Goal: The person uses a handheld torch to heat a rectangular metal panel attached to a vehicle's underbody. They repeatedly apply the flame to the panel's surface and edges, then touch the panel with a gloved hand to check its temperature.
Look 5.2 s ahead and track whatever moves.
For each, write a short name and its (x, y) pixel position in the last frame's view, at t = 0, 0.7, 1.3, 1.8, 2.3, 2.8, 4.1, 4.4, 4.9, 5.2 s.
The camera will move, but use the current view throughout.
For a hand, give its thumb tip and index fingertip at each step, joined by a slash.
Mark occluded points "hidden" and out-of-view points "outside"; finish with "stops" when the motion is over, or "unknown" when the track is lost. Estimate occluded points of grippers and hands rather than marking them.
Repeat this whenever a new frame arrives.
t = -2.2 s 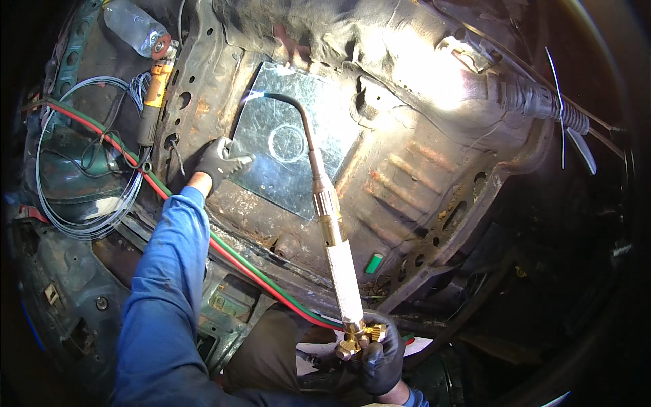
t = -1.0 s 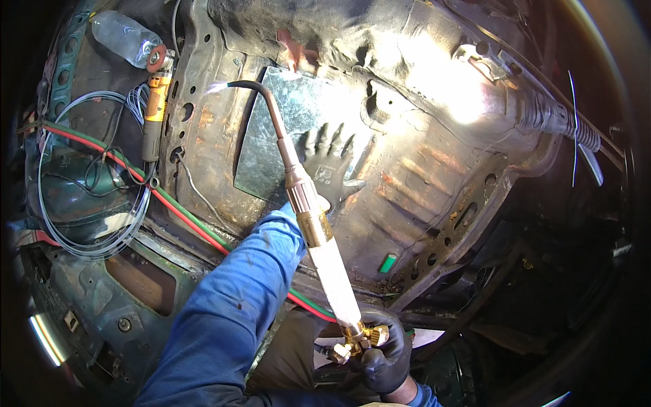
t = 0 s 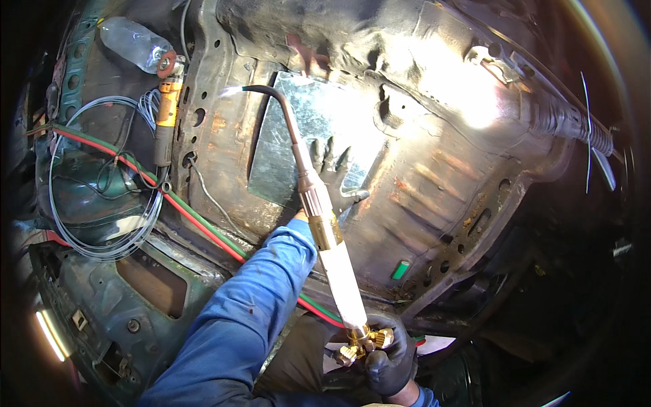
brass gas welding torch: (323, 226) (321, 242) (334, 242) (399, 218) (398, 185) (373, 189) (365, 182) (363, 183) (369, 176) (359, 187)
rectangular galvanized metal panel: (314, 141) (310, 144) (316, 146) (317, 146) (320, 147) (322, 149) stops
left hand: (366, 195)/(351, 146) (353, 195)/(338, 147) (300, 185)/(255, 162) (339, 210)/(328, 177) unknown
right hand: (373, 356)/(364, 320) (371, 362)/(359, 324) (383, 361)/(374, 324) (412, 355)/(412, 308) (417, 319)/(415, 300) (382, 323)/(394, 315) (401, 307)/(436, 262) (385, 311)/(411, 276) (386, 321)/(406, 285) (371, 326)/(395, 294)

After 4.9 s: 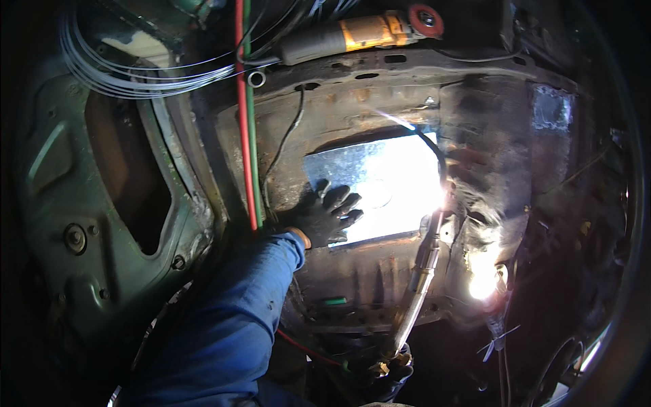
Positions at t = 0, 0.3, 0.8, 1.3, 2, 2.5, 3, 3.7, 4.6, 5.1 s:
brass gas welding torch: (426, 275) (417, 275) (390, 280) (343, 281) (305, 300) (301, 319) (313, 323) (303, 295) (316, 309) (328, 303)
rectangular galvanized metal panel: (375, 189) (375, 190) (379, 186) (376, 175) (381, 178) hidden hidden (378, 179) stops
right hand: (399, 361)/(386, 336) (392, 361)/(375, 337) (388, 373)/(359, 349) (343, 380)/(338, 345) (315, 403)/(315, 360) outside/(311, 369) outside/(315, 371) (311, 399)/(307, 358) (303, 402)/(303, 359) (317, 397)/(309, 357)

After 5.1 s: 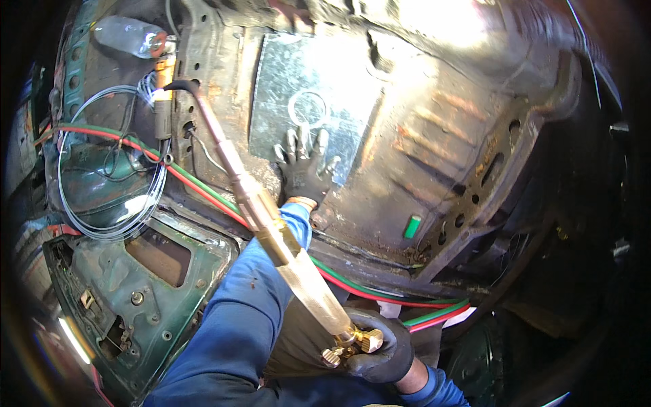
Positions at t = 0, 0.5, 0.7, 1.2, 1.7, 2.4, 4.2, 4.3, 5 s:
brass gas welding torch: (273, 236) (326, 211) (338, 192) (389, 148) (367, 158) (348, 184) (322, 161) (321, 160) (375, 133)
rectangular galvanized metal panel: (312, 101) (315, 103) (310, 100) (327, 104) (320, 105) (313, 103) stops
left hand: (335, 161)/(323, 131) (335, 164)/(327, 135) (323, 161)/(314, 129) (339, 161)/(331, 133) (339, 161)/(331, 134) (319, 146)/(279, 116) (297, 140)/(247, 121) (295, 141)/(245, 123) (290, 132)/(254, 117)
right hand: (345, 372)/(340, 315) (358, 339)/(360, 301) (365, 307)/(369, 289) (406, 283)/(402, 265) (381, 286)/(385, 268) (368, 309)/(370, 282) (342, 303)/(355, 257) (342, 303)/(356, 257) (402, 261)/(392, 227)

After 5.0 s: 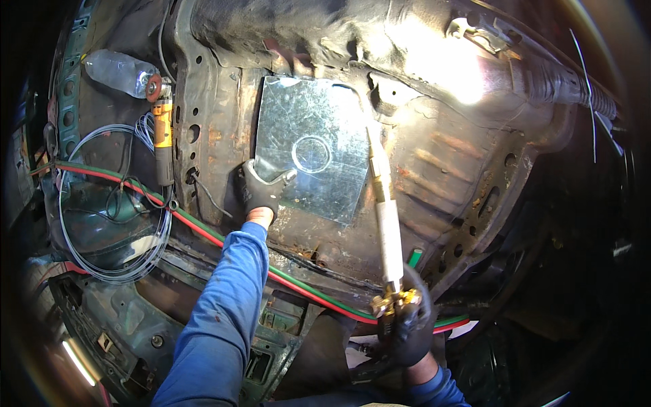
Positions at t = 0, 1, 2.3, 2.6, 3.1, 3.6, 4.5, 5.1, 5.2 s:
brass gas welding torch: (382, 187) (391, 160) (387, 159) (384, 169) (383, 171) (380, 170) (383, 171) (392, 162) (394, 160)
right hand: (411, 306)/(400, 270) (426, 251)/(409, 232) (423, 239)/(399, 241) (428, 259)/(404, 247) (429, 263)/(406, 246) (409, 269)/(406, 244) (407, 267)/(406, 244) (430, 249)/(412, 236) (431, 244)/(413, 232)

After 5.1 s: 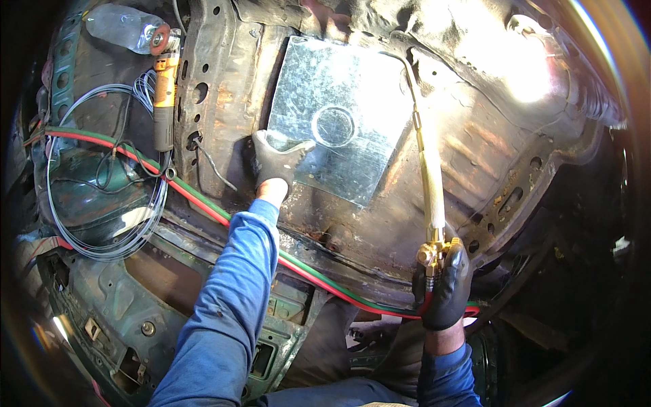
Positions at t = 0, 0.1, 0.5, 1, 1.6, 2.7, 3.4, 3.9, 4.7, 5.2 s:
right hand: (460, 245)/(437, 227) (461, 239)/(438, 223) (456, 228)/(430, 229) (454, 227)/(424, 227) (453, 227)/(424, 227) (451, 228)/(422, 224) (450, 229)/(426, 218) (449, 226)/(425, 223) (449, 228)/(429, 214) (449, 228)/(428, 216)

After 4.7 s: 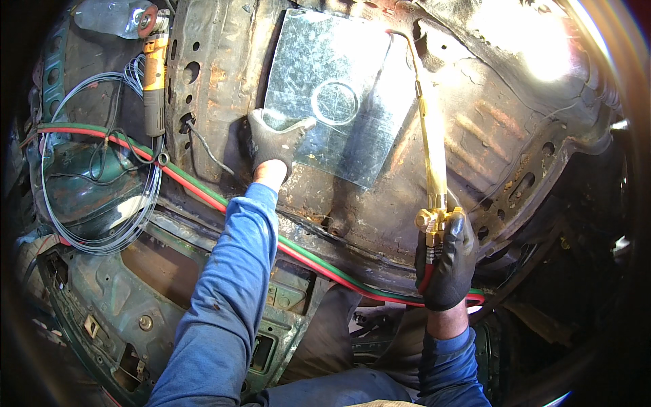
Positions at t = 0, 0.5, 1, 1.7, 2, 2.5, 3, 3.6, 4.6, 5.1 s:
brass gas welding torch: (429, 118) (429, 118) (429, 118) (431, 122) (369, 162) (327, 213) (333, 217) (345, 203) (408, 93) (392, 28)
rectangular galvanized metal panel: (338, 92) (338, 92) (338, 92) (338, 92) (338, 92) (337, 93) (343, 95) (339, 92) (322, 92) (322, 92)
left hand: (314, 123)/(273, 114) (314, 122)/(273, 113) (314, 123)/(274, 114) (312, 125)/(274, 112) (299, 133)/(261, 110) (367, 184)/(375, 152) (383, 157)/(390, 127) (388, 143)/(390, 116) (356, 98)/(360, 82) (398, 54)/(386, 21)
right hand: (462, 214)/(439, 198) (462, 214)/(438, 200) (462, 213)/(438, 201) (468, 267)/(447, 225) (436, 314)/(413, 269) (396, 352)/(395, 296) (404, 364)/(402, 308) (418, 361)/(408, 303) (419, 254)/(443, 212) (457, 247)/(520, 172)

